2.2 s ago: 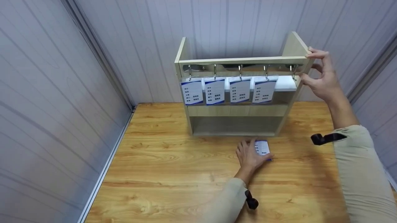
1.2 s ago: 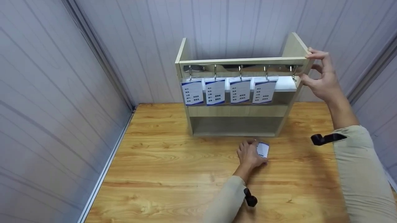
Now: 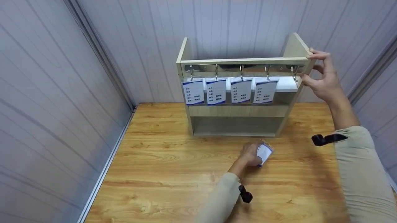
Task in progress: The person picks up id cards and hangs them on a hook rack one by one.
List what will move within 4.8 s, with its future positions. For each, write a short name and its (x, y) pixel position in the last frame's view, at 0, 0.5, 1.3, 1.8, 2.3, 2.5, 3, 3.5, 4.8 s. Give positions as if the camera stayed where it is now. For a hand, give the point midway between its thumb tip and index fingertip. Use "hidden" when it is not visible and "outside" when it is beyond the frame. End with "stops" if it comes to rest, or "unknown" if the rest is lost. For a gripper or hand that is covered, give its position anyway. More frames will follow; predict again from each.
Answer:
white and blue ID card in clear holder: (263, 153) (263, 150) (264, 148) (265, 141) (268, 133) (270, 129) (276, 122) (280, 112) (289, 94)
left hand: (261, 151) (260, 149) (260, 145) (262, 140) (265, 132) (266, 128) (272, 120) (276, 111) (285, 92)

